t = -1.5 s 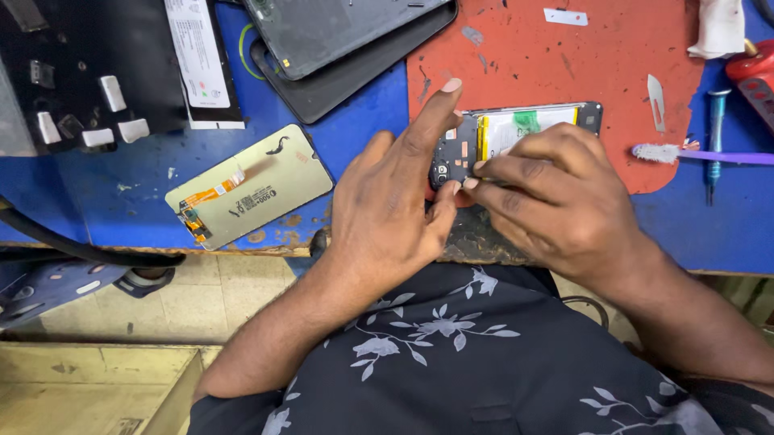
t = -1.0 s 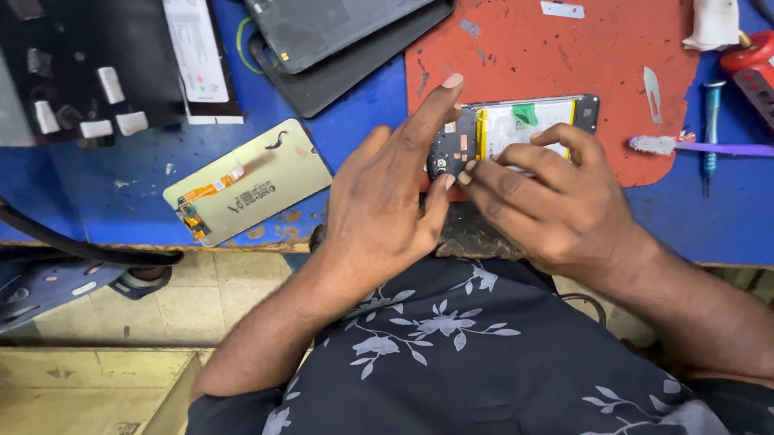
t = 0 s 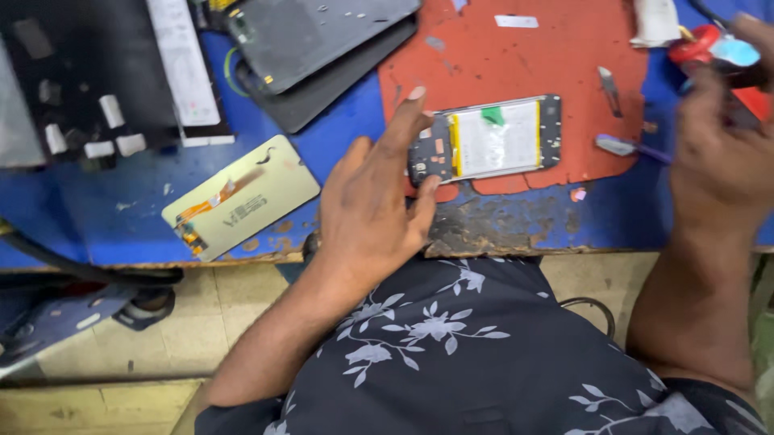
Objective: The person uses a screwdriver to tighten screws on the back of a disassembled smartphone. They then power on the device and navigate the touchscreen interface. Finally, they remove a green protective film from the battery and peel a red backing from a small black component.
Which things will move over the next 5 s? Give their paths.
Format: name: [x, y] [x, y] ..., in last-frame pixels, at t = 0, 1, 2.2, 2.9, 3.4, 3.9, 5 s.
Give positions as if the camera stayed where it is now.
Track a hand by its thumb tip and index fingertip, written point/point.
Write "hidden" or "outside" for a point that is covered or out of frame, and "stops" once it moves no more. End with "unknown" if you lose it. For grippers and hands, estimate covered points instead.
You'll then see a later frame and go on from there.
teal precision screwdriver: [689, 85] [443, 163] hidden outside outside [487, 103] [471, 122]
left hand: [429, 182]/[412, 91] [424, 187]/[393, 87] [427, 191]/[388, 85] [418, 178]/[379, 103] [361, 153]/[360, 135] [388, 154]/[377, 142] [419, 191]/[426, 147]
right hand: [706, 89]/[709, 51] [446, 178]/[460, 158] [437, 183]/[446, 158] [414, 9]/[420, 4] [440, 26]/outside [461, 125]/[511, 83] [444, 124]/[470, 107]

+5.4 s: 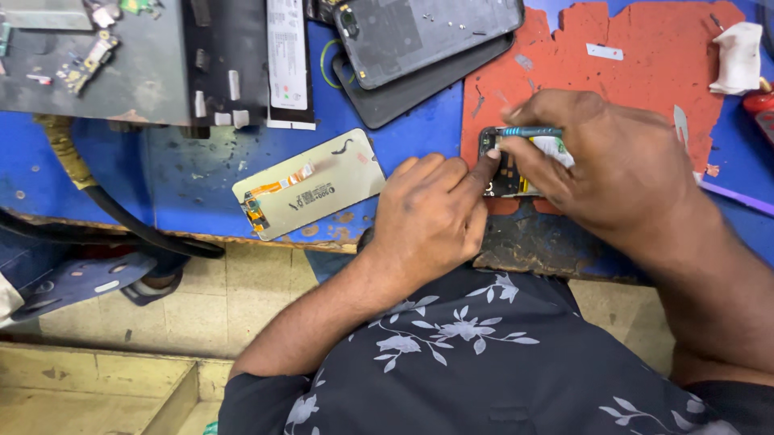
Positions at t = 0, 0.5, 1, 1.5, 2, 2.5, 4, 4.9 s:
teal precision screwdriver: [532, 132] [519, 129] [523, 125] [527, 122] [516, 132] hidden [572, 148] [557, 160]
left hand: [478, 200]/[495, 158] [480, 198]/[493, 157] [481, 200]/[494, 153] [480, 199]/[494, 156] [478, 199]/[493, 151] [480, 199]/[494, 155] [471, 166]/[465, 157] [469, 167]/[466, 159]
right hand: [511, 150]/[521, 125] [497, 145]/[514, 110] [513, 150]/[501, 132] [504, 148]/[524, 117] [506, 150]/[503, 124] [498, 146]/[505, 117] [546, 160]/[603, 129] [521, 165]/[581, 133]

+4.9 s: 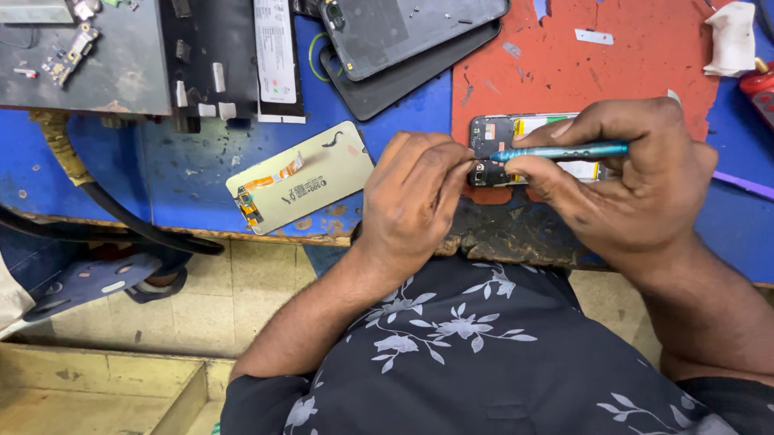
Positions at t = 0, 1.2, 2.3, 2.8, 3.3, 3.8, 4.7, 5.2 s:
teal precision screwdriver: [556, 152] hidden hidden hidden [610, 43] [575, 116] [574, 136] [583, 118]
left hand: [467, 161]/[462, 153] [478, 188]/[495, 118] [483, 183]/[498, 112] [446, 155]/[459, 121] [460, 148]/[448, 117] [475, 161]/[464, 152] [473, 158]/[465, 148] [468, 152]/[461, 145]
right hand: [519, 158]/[580, 124] [527, 190]/[557, 172] [527, 205]/[532, 182] [550, 15]/[557, 49] [575, 79]/[615, 56] [544, 126]/[608, 87] [551, 143]/[604, 113] [558, 112]/[610, 93]

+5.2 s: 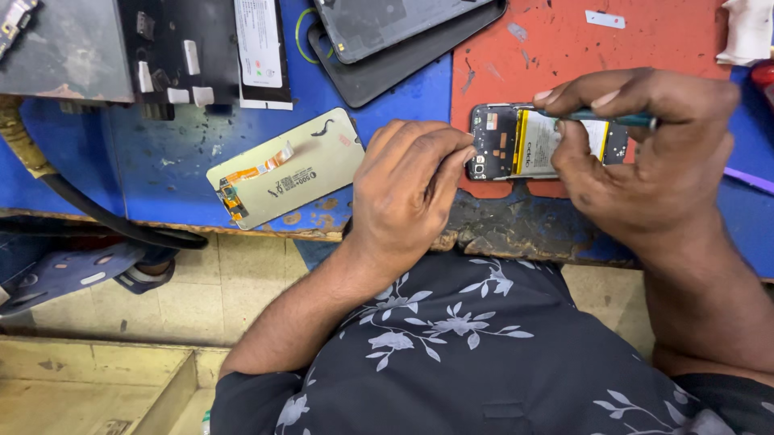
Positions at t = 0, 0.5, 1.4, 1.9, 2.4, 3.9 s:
teal precision screwdriver: [593, 116] [583, 118] [573, 116] [590, 104] [563, 157] [502, 176]
left hand: [468, 149]/[461, 143] [467, 149]/[465, 141] [456, 154]/[471, 135] [455, 160]/[467, 141] [465, 160]/[462, 153] [475, 187]/[486, 92]
right hand: [564, 108]/[625, 91] [548, 115]/[606, 93] [541, 114]/[576, 91] [550, 112]/[602, 71] [535, 167]/[600, 131] [494, 197]/[499, 175]

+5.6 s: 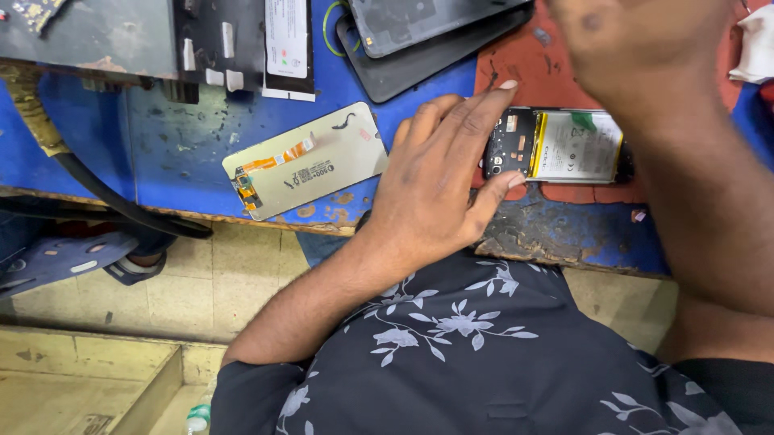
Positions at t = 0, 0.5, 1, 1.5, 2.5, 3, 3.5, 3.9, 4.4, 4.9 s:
teal precision screwdriver: hidden [644, 48] [608, 124] [578, 153] [556, 136] [532, 135] [540, 86] [547, 47] outside [608, 126]
left hand: [517, 185]/[499, 88] [487, 143]/[468, 105] [490, 151]/[477, 140] [484, 151]/[476, 142] [471, 168]/[492, 129] [478, 176]/[494, 152] [477, 172]/[493, 150] [475, 172]/[492, 153] [468, 153]/[477, 134] [494, 157]/[488, 142]

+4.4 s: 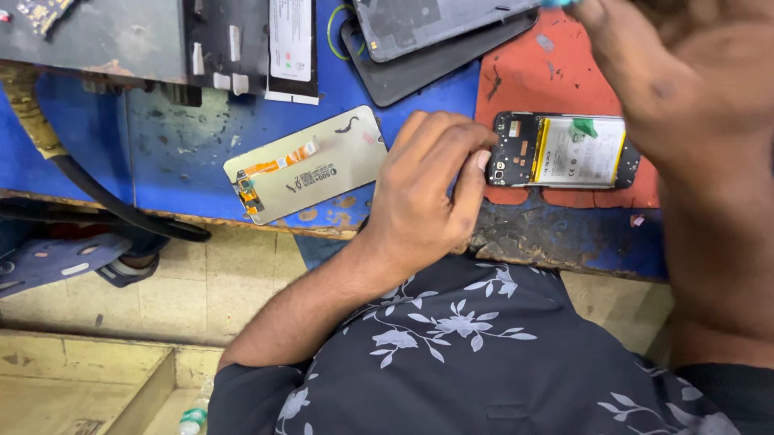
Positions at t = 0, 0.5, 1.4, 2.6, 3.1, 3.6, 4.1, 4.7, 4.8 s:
teal precision screwdriver: [568, 2] [619, 133] [591, 161] [582, 150] [566, 136] [562, 125] [548, 134] [593, 76] [545, 9]
left hand: [478, 156]/[488, 138] [504, 161]/[499, 146] [498, 159]/[496, 146] [481, 164]/[497, 132] [481, 172]/[500, 135] [480, 175]/[507, 136] [484, 176]/[502, 145] [487, 172]/[507, 128] [487, 167]/[507, 124]
right hand: [603, 28]/[623, 38] [582, 141]/[654, 112] [551, 162]/[615, 142] [552, 143]/[591, 131] [532, 147]/[565, 127] [541, 148]/[552, 118] [538, 146]/[546, 118] [560, 86]/[584, 76] [564, 36]/[582, 42]

